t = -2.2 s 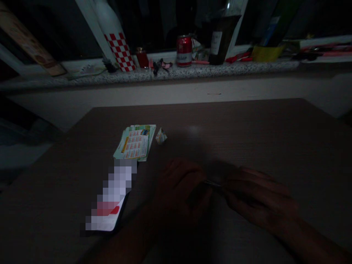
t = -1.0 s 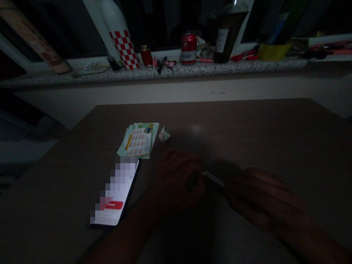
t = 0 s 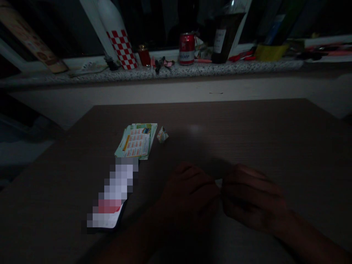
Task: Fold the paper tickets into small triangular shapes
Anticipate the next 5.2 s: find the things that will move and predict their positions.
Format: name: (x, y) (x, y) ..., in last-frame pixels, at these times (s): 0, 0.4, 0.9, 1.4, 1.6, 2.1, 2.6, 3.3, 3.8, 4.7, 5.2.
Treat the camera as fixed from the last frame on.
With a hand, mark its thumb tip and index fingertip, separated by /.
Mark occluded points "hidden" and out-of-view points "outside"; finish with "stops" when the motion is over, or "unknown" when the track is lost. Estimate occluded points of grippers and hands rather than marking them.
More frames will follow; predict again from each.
printed paper ticket: (219, 183) (219, 183) (222, 186) (204, 174) (211, 175) (213, 174) (214, 169) (214, 170) (211, 170) (216, 172) (210, 177)
left hand: (217, 195)/(218, 197) (220, 200)/(219, 203) (214, 196)/(218, 201) (193, 181)/(197, 183) (193, 178)/(195, 178) (198, 168)/(195, 169) (206, 179)/(199, 163) (207, 186)/(203, 163) (208, 189)/(203, 163) (198, 185)/(214, 176) (190, 180)/(203, 178)
right hand: (224, 193)/(224, 199) (223, 194)/(224, 201) (232, 189)/(230, 195) (241, 179)/(242, 186) (234, 184)/(234, 183) (223, 188)/(225, 160) (221, 179)/(220, 157) (215, 179)/(213, 154) (217, 178)/(212, 157) (223, 172)/(216, 158) (220, 173)/(215, 160)

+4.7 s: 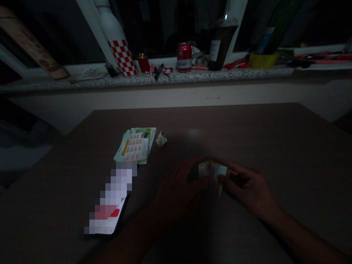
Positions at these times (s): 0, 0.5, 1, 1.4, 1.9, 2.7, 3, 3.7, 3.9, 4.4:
printed paper ticket: (213, 176) (208, 180) (208, 181) stops
left hand: (196, 189)/(211, 179) (188, 184)/(201, 182) (189, 190)/(200, 189) (191, 192)/(199, 188) (191, 193)/(201, 189) (193, 199)/(202, 197) (198, 195)/(202, 194) (199, 183)/(196, 186) stops
right hand: (220, 176)/(213, 162) (217, 176)/(212, 164) (219, 174)/(213, 165) (218, 176)/(211, 168) (213, 186)/(208, 171) (216, 193)/(205, 182) (214, 195)/(205, 183) (214, 195)/(205, 183) (215, 195)/(205, 182) (211, 193)/(205, 182)

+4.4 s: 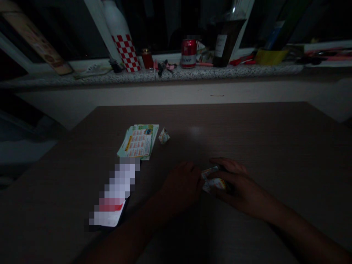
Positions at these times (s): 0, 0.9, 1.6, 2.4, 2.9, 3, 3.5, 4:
left hand: (202, 179)/(199, 181) (203, 179)/(199, 180) (203, 179)/(199, 179) (208, 187)/(199, 178) (208, 187)/(199, 178) (209, 187)/(199, 178) (209, 190)/(199, 179) (209, 190)/(195, 179)

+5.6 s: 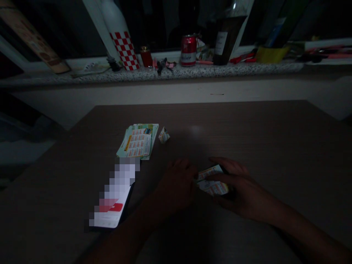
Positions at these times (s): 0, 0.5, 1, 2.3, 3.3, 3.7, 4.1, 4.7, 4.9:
printed paper ticket: (211, 181) (213, 175) (216, 179) hidden (217, 181) (219, 186) (207, 181) (208, 182) (208, 185)
left hand: (192, 182)/(196, 181) (204, 184)/(205, 182) (208, 186)/(208, 188) (215, 193)/(212, 195) (204, 188)/(206, 173) (208, 180)/(206, 177) (207, 177)/(205, 170) (212, 182)/(208, 170) (212, 181)/(208, 171)
right hand: (219, 194)/(207, 180) (218, 187)/(211, 184) (227, 190)/(223, 191) (225, 198)/(222, 202) (235, 189)/(232, 190) (229, 187)/(230, 189) (218, 194)/(218, 195) (219, 186)/(219, 195) (220, 185)/(220, 193)

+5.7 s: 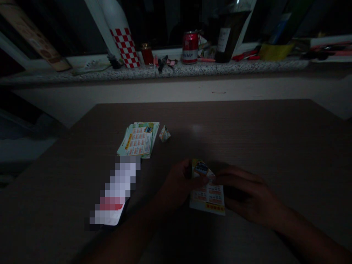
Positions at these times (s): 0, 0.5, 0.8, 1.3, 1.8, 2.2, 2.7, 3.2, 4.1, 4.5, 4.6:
printed paper ticket: (207, 189) (207, 182) (209, 175) (213, 175) (218, 180) (219, 180) (222, 181) (226, 183) (227, 178) (225, 177) (225, 174)
left hand: (212, 180)/(205, 172) (210, 178)/(199, 158) (210, 178)/(205, 165) (208, 185)/(209, 182) (214, 189)/(215, 188) (217, 194)/(221, 191) (215, 187)/(216, 187) (213, 187)/(218, 186) (214, 186)/(213, 189) (212, 184)/(211, 188) (212, 182)/(211, 185)
right hand: (224, 193)/(213, 185) (226, 187)/(213, 181) (224, 185)/(219, 178) (228, 186)/(225, 184) (226, 189)/(225, 187) (231, 180)/(230, 181) (223, 187)/(221, 179) (223, 183)/(223, 183) (221, 180)/(224, 154) (225, 178)/(225, 151) (225, 178)/(226, 150)

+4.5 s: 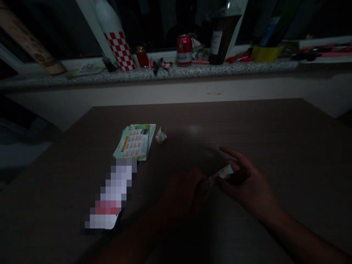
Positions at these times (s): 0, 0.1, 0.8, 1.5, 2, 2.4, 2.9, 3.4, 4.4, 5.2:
printed paper ticket: (219, 176) (219, 174) (216, 173) (212, 174) (215, 173) (213, 175) (212, 178) (213, 180) (210, 179) (210, 183)
left hand: (206, 184)/(205, 188) (206, 182)/(205, 185) (205, 179)/(203, 183) (205, 187)/(204, 192) (205, 190)/(202, 197) (204, 191)/(202, 199) (205, 189)/(201, 195) (206, 193)/(204, 197) (192, 187)/(194, 191) (205, 188)/(203, 179)
right hand: (219, 177)/(219, 150) (219, 178)/(220, 150) (217, 175)/(220, 149) (217, 181)/(216, 180) (222, 174)/(223, 170) (222, 170)/(224, 172) (219, 183)/(217, 182) (218, 188)/(218, 189) (228, 190)/(229, 195) (222, 191)/(221, 195)

